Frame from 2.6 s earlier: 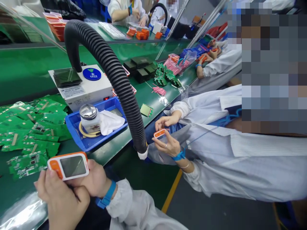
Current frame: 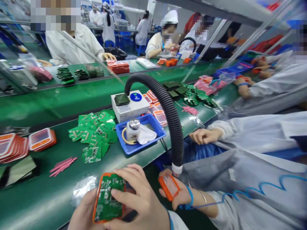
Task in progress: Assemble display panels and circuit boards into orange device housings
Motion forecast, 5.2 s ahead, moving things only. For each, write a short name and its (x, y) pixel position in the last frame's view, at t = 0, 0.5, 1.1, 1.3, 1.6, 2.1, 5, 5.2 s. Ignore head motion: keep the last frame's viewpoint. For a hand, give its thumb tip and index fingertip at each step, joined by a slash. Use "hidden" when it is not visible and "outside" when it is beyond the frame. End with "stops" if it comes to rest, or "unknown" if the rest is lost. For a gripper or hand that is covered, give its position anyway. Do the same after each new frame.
orange and white device housing with display and circuit board: (110, 197) (109, 221) (111, 204) (108, 212) (108, 210) (107, 206) (110, 203) (111, 204)
left hand: (103, 188)/(113, 187) (94, 223)/(122, 179) outside/(94, 187) outside/(99, 186) outside/(101, 188) outside/(100, 186) (118, 223)/(107, 188) (119, 223)/(107, 188)
right hand: (106, 225)/(110, 196) outside/(104, 222) (130, 186)/(100, 200) (126, 191)/(87, 212) (125, 191)/(92, 204) (124, 186)/(93, 197) (125, 183)/(91, 199) (125, 181)/(95, 196)

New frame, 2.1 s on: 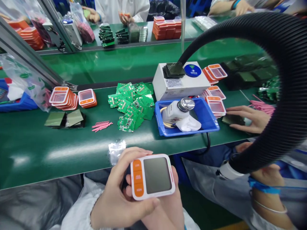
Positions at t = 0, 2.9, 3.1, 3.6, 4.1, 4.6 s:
orange and white device housing with display and circuit board: (153, 176) (153, 173) (154, 175) (148, 182) (133, 186) (123, 171)
left hand: (157, 199)/(148, 155) (156, 192)/(151, 159) (157, 193)/(152, 159) (157, 195)/(143, 163) (146, 195)/(125, 173) (116, 195)/(101, 147)
right hand: (172, 164)/(138, 162) (168, 161)/(136, 163) (170, 159)/(139, 161) (163, 157)/(133, 174) (144, 158)/(114, 182) (140, 168)/(120, 166)

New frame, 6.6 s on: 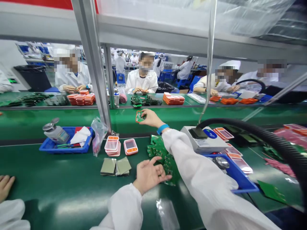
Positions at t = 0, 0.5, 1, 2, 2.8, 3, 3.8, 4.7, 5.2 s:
orange and white device housing with display and circuit board: (141, 116) (133, 112) (131, 113) (126, 119) stops
grey-green LCD display panel: (123, 165) (123, 165) (123, 165) (123, 165) (123, 165) (124, 167) (151, 167) (156, 160) (157, 156)
right hand: (139, 122)/(141, 118) (133, 114)/(133, 112) (131, 116)/(131, 114) (167, 174)/(164, 169) (128, 177)/(126, 173) (131, 171)/(127, 171) (160, 173)/(154, 175) (163, 157)/(160, 161) (161, 160)/(160, 162)

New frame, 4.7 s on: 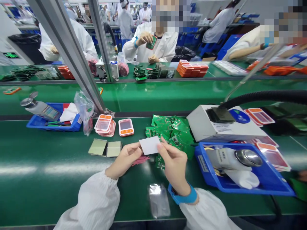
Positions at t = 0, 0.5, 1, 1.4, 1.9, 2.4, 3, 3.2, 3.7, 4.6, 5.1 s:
grey-green LCD display panel: (150, 146) (151, 142) (142, 147) (144, 160) (147, 166) (146, 166) (145, 168) (145, 169) (143, 168) (139, 171) (137, 173)
left hand: (143, 149)/(151, 142) (143, 147)/(145, 135) (143, 156)/(150, 139) (141, 154)/(156, 153) (149, 164)/(161, 157) (149, 163)/(160, 160) (148, 164)/(159, 163) (148, 164)/(156, 168) (143, 161)/(159, 166) (130, 161)/(157, 170) (126, 166)/(156, 172)
right hand: (157, 145)/(153, 148) (155, 148)/(153, 150) (143, 161)/(142, 158) (162, 156)/(163, 163) (156, 156)/(158, 163) (155, 156)/(156, 161) (153, 158)/(151, 160) (153, 158)/(151, 160) (154, 160)/(158, 164) (165, 165)/(177, 162) (168, 164)/(176, 157)

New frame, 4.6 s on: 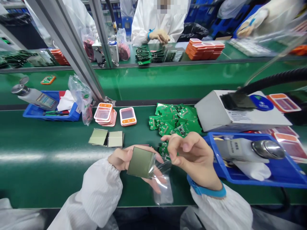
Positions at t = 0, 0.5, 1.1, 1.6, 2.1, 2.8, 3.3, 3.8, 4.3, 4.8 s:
grey-green LCD display panel: (141, 163) (139, 166) (141, 165) (137, 168) (142, 162) (141, 154) (144, 155) (145, 156) stops
clear protective film: (161, 169) (163, 176) (164, 157) (164, 152) (164, 154) (158, 191) (159, 191) (160, 190) (158, 190) (157, 189)
left hand: (131, 152)/(162, 162) (127, 158)/(161, 164) (128, 158)/(160, 159) (120, 164)/(163, 161) (130, 159)/(161, 154) (129, 148)/(159, 147) (135, 150)/(161, 148) (136, 150)/(162, 148) (136, 152)/(162, 150) (136, 153)/(162, 150)
right hand: (171, 157)/(186, 155) (176, 156)/(185, 148) (179, 144)/(188, 139) (181, 135)/(189, 125) (177, 134)/(183, 124) (172, 179)/(184, 188) (173, 181)/(180, 191) (174, 183)/(175, 191) (174, 183)/(169, 191) (170, 185)/(163, 182)

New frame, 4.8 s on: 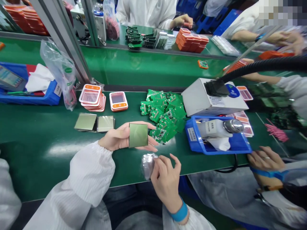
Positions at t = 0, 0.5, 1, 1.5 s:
grey-green LCD display panel: (139, 135) (138, 135) (141, 137) (147, 154)
clear protective film: (149, 165) (151, 159) (155, 175) (155, 175)
left hand: (131, 130)/(155, 129) (131, 130)/(155, 129) (132, 130)/(151, 131) (136, 146)/(149, 143)
right hand: (159, 162)/(152, 160) (131, 188)/(137, 161) (176, 141)/(167, 126) (168, 172)/(131, 141)

